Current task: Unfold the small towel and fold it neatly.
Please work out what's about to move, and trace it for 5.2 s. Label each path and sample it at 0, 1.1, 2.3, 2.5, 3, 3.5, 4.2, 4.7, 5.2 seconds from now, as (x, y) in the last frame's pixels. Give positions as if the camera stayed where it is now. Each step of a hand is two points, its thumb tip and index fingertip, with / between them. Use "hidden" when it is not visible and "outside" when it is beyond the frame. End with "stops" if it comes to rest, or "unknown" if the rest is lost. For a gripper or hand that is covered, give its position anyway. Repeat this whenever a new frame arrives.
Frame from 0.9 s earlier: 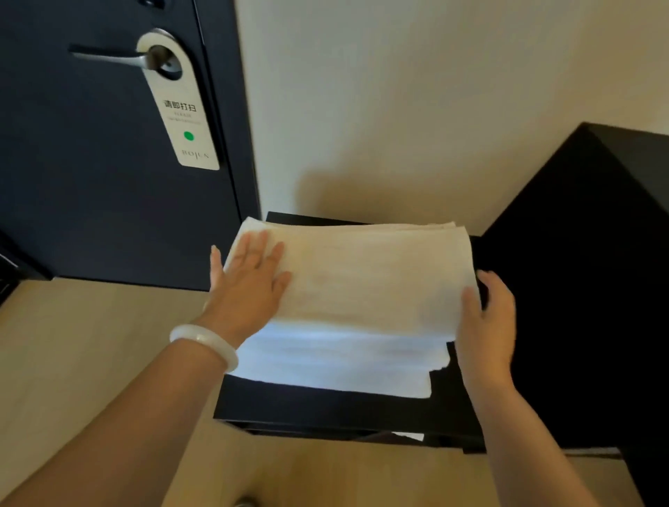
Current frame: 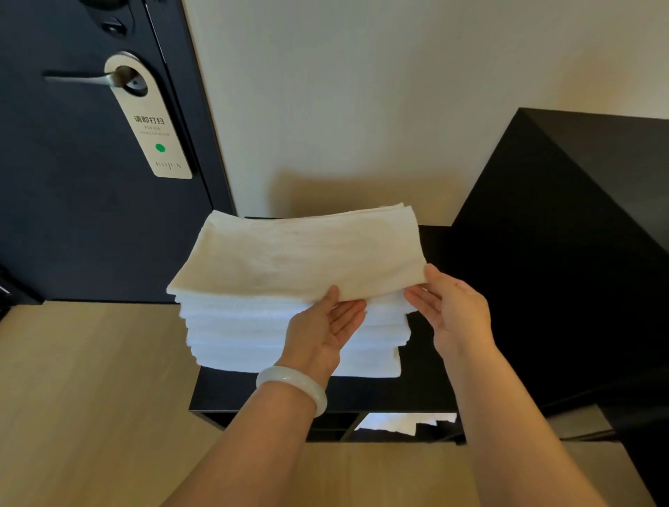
left hand: (342, 289)/(348, 296) (347, 290)/(348, 289) (356, 289)/(359, 280) (356, 320)/(357, 308) (336, 348)/(339, 333) (355, 343)/(356, 332) (359, 355)/(356, 336) (333, 381)/(328, 370) (328, 371)/(325, 359)
right hand: (424, 267)/(429, 271) (398, 236)/(410, 233) (405, 227)/(420, 224) (405, 242)/(425, 234) (395, 275)/(400, 269) (394, 275)/(400, 287) (398, 287)/(407, 296) (393, 331)/(398, 331) (390, 338)/(398, 330)

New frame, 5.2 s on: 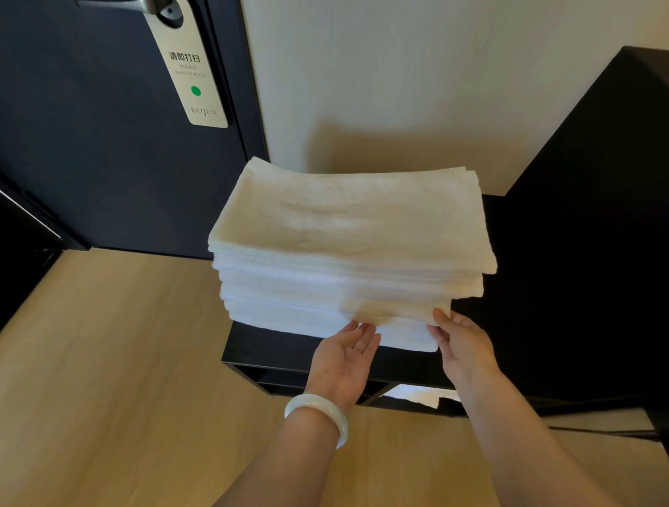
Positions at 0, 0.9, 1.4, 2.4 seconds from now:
left hand: (363, 338)/(358, 326) (331, 286)/(334, 289) (329, 297)/(333, 297) (301, 233)/(290, 197)
right hand: (431, 311)/(440, 304) (410, 288)/(412, 293) (412, 307)/(416, 304) (378, 232)/(392, 200)

